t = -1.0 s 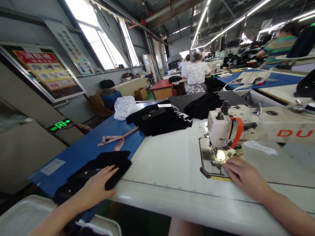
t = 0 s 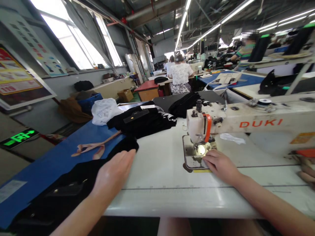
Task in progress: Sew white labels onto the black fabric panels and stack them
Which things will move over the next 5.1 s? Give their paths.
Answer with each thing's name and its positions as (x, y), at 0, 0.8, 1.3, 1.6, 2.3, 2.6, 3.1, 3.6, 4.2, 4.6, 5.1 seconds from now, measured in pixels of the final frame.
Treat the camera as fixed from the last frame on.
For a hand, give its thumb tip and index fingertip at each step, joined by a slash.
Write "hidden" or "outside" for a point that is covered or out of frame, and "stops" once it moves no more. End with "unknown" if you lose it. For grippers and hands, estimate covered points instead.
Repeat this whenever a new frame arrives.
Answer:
black fabric panel: (116, 161) (163, 164) (162, 163) (162, 167) (159, 166) (163, 163) (165, 162) (165, 163) (163, 163) stops
white label: hidden hidden hidden hidden (230, 136) (229, 136) (230, 135) (194, 169) (185, 155) stops
left hand: (131, 160)/(135, 154) (193, 164)/(192, 161) (193, 171)/(194, 171) (191, 179)/(193, 178) (189, 176)/(192, 176) (192, 176)/(193, 174) (195, 176)/(195, 170) (190, 171)/(193, 168) (190, 158)/(194, 159) stops
right hand: (205, 160)/(202, 163) (239, 138)/(237, 141) (244, 140)/(238, 140) unknown

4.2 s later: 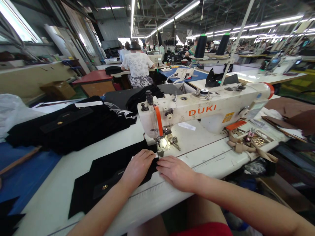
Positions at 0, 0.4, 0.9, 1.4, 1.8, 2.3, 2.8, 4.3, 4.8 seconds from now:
black fabric panel: (112, 178) (113, 176) (113, 176) (115, 176) (121, 170) (122, 169) (122, 169) (40, 179) (61, 120)
white label: (147, 155) (148, 155) (148, 155) (147, 155) (150, 149) (149, 149) (150, 149) hidden (94, 102)
left hand: (151, 159)/(156, 157) (151, 158)/(157, 157) (151, 159)/(156, 157) (155, 162)/(158, 153) (158, 155)/(159, 147) (158, 154)/(159, 146) (158, 153)/(159, 146) (39, 159)/(45, 148) (69, 128)/(63, 124)
right hand: (159, 175)/(156, 171) (159, 175)/(156, 171) (160, 167)/(158, 166) (161, 156)/(161, 156) (163, 150)/(163, 151) (163, 149)/(162, 149) (163, 151)/(163, 151) (165, 152)/(163, 154) (166, 153)/(162, 155)

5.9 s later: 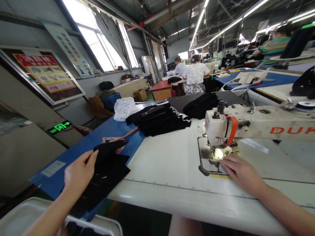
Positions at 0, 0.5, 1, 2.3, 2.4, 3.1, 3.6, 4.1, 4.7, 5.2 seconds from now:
black fabric panel: (101, 157) (175, 163) (187, 159) (190, 161) (188, 162) (182, 160) (181, 160) (180, 159) (182, 157) (181, 157)
white label: hidden hidden (251, 140) (210, 165) (204, 156) (201, 154) (201, 154) (201, 153) (203, 150) (203, 149)
left hand: (98, 151)/(98, 153) (193, 167)/(196, 166) (208, 172)/(210, 170) (207, 166)/(210, 163) (204, 158)/(208, 158) (209, 159)/(212, 161) (209, 160)/(213, 161) (211, 164)/(213, 157) (213, 159)/(214, 153) (213, 158)/(214, 152)
right hand: (224, 165)/(219, 163) (238, 157)/(230, 156) (264, 146)/(263, 150) (218, 169)/(215, 171) (221, 168)/(215, 167) (217, 178)/(212, 173) (217, 170)/(213, 167) (217, 160)/(217, 161) (219, 156)/(217, 156) (219, 157)/(217, 157)

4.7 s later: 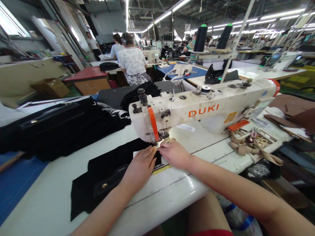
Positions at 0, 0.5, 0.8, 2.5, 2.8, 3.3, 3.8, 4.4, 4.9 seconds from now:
black fabric panel: (112, 177) (113, 176) (112, 176) (34, 122) stops
black fabric panel: hidden hidden hidden hidden outside outside (86, 203) (103, 195) (104, 190)
white label: (146, 151) (146, 151) (144, 149) (62, 106) (62, 106) (62, 106) hidden hidden hidden
right hand: (160, 153)/(160, 153) (160, 153)/(159, 153) (161, 152)/(161, 153) (164, 161)/(160, 161) (164, 162)/(160, 161) (164, 161)/(161, 160) (171, 154)/(166, 155) (192, 129)/(192, 132) (195, 129)/(194, 132)

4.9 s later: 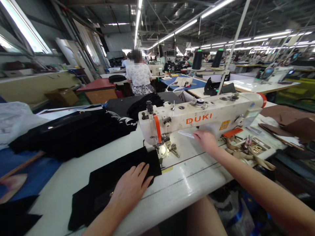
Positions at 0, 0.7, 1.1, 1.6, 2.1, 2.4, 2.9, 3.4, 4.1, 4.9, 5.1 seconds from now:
black fabric panel: (112, 187) (113, 189) (113, 188) (113, 188) (113, 188) (117, 180) (118, 178) (120, 175) (105, 193) (72, 140) (64, 127)
white label: (187, 134) (153, 159) (148, 161) (148, 161) (147, 162) (148, 157) (149, 155) (148, 154) (142, 169) (90, 111) (90, 111)
left hand: (149, 177)/(148, 166) (148, 164)/(153, 162) (150, 165)/(156, 164) (150, 165)/(156, 164) (156, 170)/(157, 162) (157, 164)/(158, 156) (158, 162)/(159, 154) (157, 159)/(158, 152) (140, 187)/(136, 162) unknown
right hand: (194, 136)/(193, 138) (163, 169)/(159, 170) (161, 180)/(158, 177) (162, 177)/(158, 174) (161, 163)/(161, 163) (162, 158)/(162, 159) (162, 157)/(162, 157) (162, 157)/(162, 158) (165, 158)/(162, 160) (166, 160)/(162, 162) (166, 162)/(162, 165)

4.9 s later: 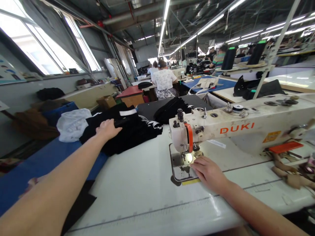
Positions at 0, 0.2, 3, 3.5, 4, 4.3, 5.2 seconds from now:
black fabric panel: (117, 139) (112, 128) stops
white label: (217, 144) (217, 144) (217, 144) (214, 141) (197, 182) (188, 193) (171, 188)
right hand: (194, 168)/(190, 169) (194, 170)/(190, 171) (204, 166)/(198, 165) (223, 143)/(224, 147) (215, 185)/(216, 186) (198, 198)/(199, 197) (173, 186)/(175, 186)

